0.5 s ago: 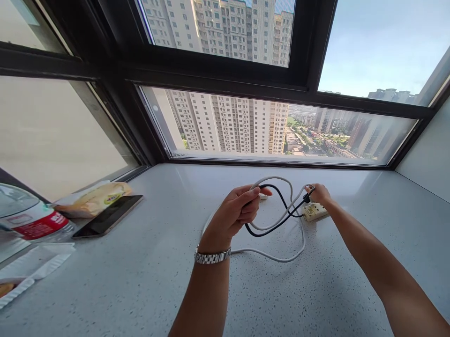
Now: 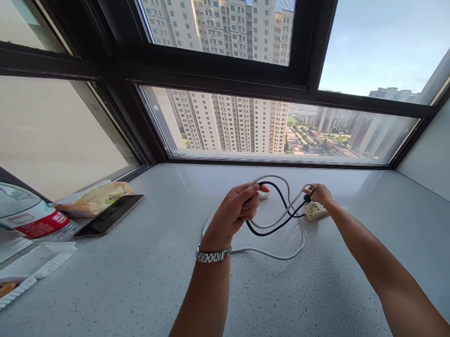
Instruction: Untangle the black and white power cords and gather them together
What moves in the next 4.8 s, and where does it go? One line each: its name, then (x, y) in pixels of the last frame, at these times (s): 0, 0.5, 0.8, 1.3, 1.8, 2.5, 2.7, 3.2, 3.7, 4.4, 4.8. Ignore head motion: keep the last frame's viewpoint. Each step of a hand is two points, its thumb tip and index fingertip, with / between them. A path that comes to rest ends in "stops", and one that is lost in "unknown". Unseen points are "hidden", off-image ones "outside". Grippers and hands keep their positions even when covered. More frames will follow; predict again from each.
black power cord: (271, 231) (273, 233) (273, 236) (273, 229) (282, 229) (286, 251) (291, 252) (292, 250) (296, 250) (292, 217) (285, 227)
white power cord: (267, 227) (269, 226) (269, 223) (268, 228) (269, 234) (285, 239) (287, 237) (286, 249) (286, 250) (279, 244) (265, 244)
left hand: (261, 185)/(267, 192) (260, 184)/(267, 190) (257, 181)/(262, 186) (264, 187)/(264, 198) (262, 187)/(257, 198) (271, 186)/(273, 183) (277, 192)/(272, 180) unknown
right hand: (304, 190)/(309, 194) (305, 189)/(311, 195) (303, 190)/(311, 197) (306, 171)/(305, 178) (277, 184)/(275, 195) (285, 188)/(278, 192) (292, 181)/(282, 185) (283, 191)/(274, 193) (278, 191)/(268, 193) (266, 222)/(260, 186) (291, 219)/(265, 196)

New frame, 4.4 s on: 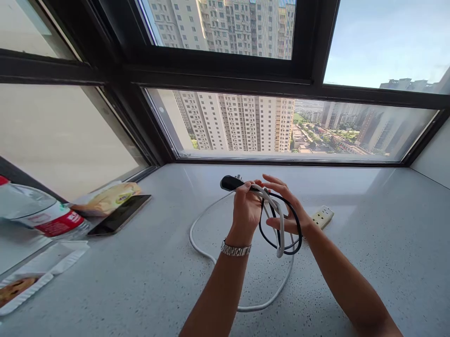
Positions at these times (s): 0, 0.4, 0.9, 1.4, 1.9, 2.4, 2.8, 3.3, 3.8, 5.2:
black power cord: (295, 220) (288, 230) (299, 258) (292, 276) (285, 281) (263, 274) (248, 234) (255, 227) (261, 234) hidden
white power cord: (281, 248) (266, 248) (272, 272) (274, 285) (269, 291) (251, 282) (245, 281) (247, 295) (266, 297) hidden
cream power strip: (321, 219) (321, 219) (321, 219) (321, 219) (321, 219) (321, 219) (321, 219) (313, 225) (277, 220) hidden
left hand: (250, 183)/(252, 186) (246, 183)/(245, 191) (278, 196)/(270, 196) (262, 190)/(249, 194) (223, 184)/(204, 192) (218, 187)/(211, 192) (220, 211)/(209, 214) (222, 220)/(214, 214) (232, 240)/(220, 246) unknown
right hand: (266, 225)/(260, 188) (292, 223)/(265, 198) (264, 223)/(267, 175) (260, 232)/(256, 221) (259, 244)/(259, 229) (242, 243)/(247, 227) (268, 211)/(276, 224) (302, 231)/(307, 217) (277, 214)/(280, 201) (317, 217)/(314, 232)

